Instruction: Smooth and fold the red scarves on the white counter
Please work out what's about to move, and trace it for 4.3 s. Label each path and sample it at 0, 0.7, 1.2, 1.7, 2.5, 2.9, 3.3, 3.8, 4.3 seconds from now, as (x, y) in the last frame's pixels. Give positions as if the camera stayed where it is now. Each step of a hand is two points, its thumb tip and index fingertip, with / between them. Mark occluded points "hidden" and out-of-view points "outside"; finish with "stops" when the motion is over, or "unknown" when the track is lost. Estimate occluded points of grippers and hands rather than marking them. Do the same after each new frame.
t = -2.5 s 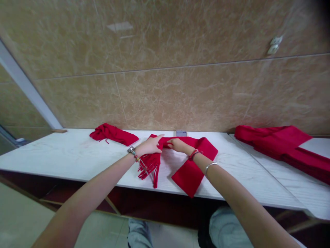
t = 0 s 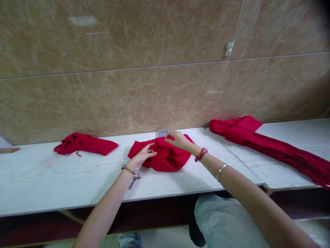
red fringed scarf: (163, 154) (162, 153) (166, 153) (173, 160) (166, 153) (165, 153) (168, 152) stops
left hand: (158, 153)/(156, 144) (155, 150)/(155, 142) (157, 156)/(158, 145) (151, 154)/(150, 147) (141, 138)/(140, 137) (147, 145)/(141, 137) (161, 157)/(164, 149) (168, 165)/(177, 163) (167, 172)/(179, 169)
right hand: (166, 142)/(165, 143) (168, 158)/(168, 159) (188, 153)/(178, 153) (206, 164)/(194, 169) (183, 136)/(183, 135) (174, 155)/(173, 149) (183, 173)/(181, 169) (182, 144)/(183, 135) (181, 133)/(184, 126)

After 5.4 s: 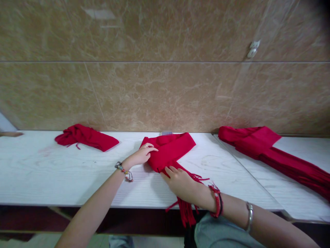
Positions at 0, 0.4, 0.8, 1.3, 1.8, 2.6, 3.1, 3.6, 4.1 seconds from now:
left hand: (153, 155)/(159, 152) (164, 166)/(170, 160) (163, 171)/(173, 168) (158, 175)/(172, 177) (159, 167)/(164, 159) (160, 158)/(165, 152) (153, 146)/(153, 138) (145, 146)/(145, 141) (162, 164)/(166, 150)
right hand: (169, 177)/(163, 175) (182, 151)/(179, 152) (187, 139)/(187, 136) (189, 139)/(189, 136) (167, 179)/(164, 167) (161, 189)/(157, 184) (188, 138)/(187, 133) (192, 144)/(190, 142) (187, 140)/(183, 139)

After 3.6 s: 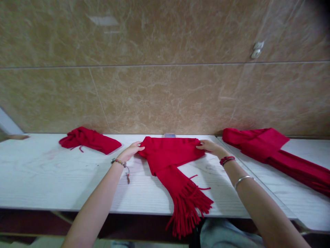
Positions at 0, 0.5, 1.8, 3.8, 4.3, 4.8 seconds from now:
left hand: (147, 148)/(147, 144) (165, 168)/(169, 153) (158, 165)/(164, 152) (154, 160)/(153, 144) (156, 156)/(151, 137) (157, 153)/(150, 137)
right hand: (195, 147)/(193, 145) (190, 143)/(186, 142) (183, 155)/(181, 153) (195, 146)/(198, 135) (196, 148)/(194, 143) (202, 149)/(201, 141)

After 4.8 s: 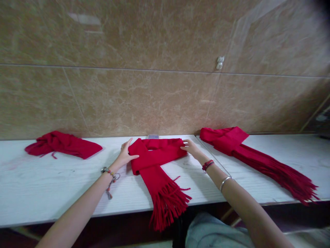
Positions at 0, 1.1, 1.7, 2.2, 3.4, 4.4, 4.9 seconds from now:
red fringed scarf: (155, 160) (156, 161) (152, 163) (152, 159) (156, 159) (227, 139) (229, 139)
left hand: (139, 154)/(133, 139) (151, 177)/(163, 178) (141, 165)/(143, 157) (137, 153)/(137, 151) (138, 152)/(138, 150) (210, 132)/(209, 132) (211, 131)/(209, 128)
right hand: (181, 148)/(181, 141) (174, 154)/(165, 151) (157, 168)/(155, 159) unknown

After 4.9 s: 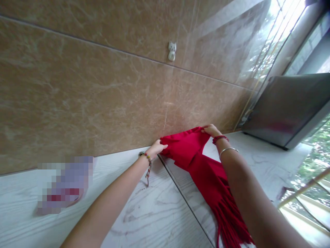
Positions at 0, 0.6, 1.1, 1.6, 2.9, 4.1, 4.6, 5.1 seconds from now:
left hand: (170, 145)/(168, 141) (169, 144)/(164, 137) (167, 143)/(164, 135) (169, 146)/(164, 136) (164, 142)/(161, 133) (189, 173)/(191, 157) unknown
right hand: (199, 132)/(198, 130) (182, 170)/(176, 153) (211, 169)/(199, 159) (233, 182)/(221, 170) (192, 167)/(184, 159) (187, 138)/(185, 135) unknown

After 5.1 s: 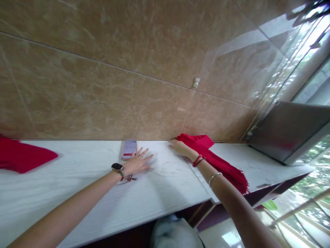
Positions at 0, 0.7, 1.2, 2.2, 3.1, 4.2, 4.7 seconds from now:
red fringed scarf: (18, 155) (18, 155) outside (115, 161) (129, 163) (122, 160) (123, 159)
left hand: (150, 167)/(153, 156) (80, 169)/(81, 156) outside (97, 168)/(106, 159) (35, 158)/(46, 152) (87, 161)/(94, 159) (31, 165)/(39, 159)
right hand: (169, 146)/(167, 142) (128, 168)/(126, 157) unknown

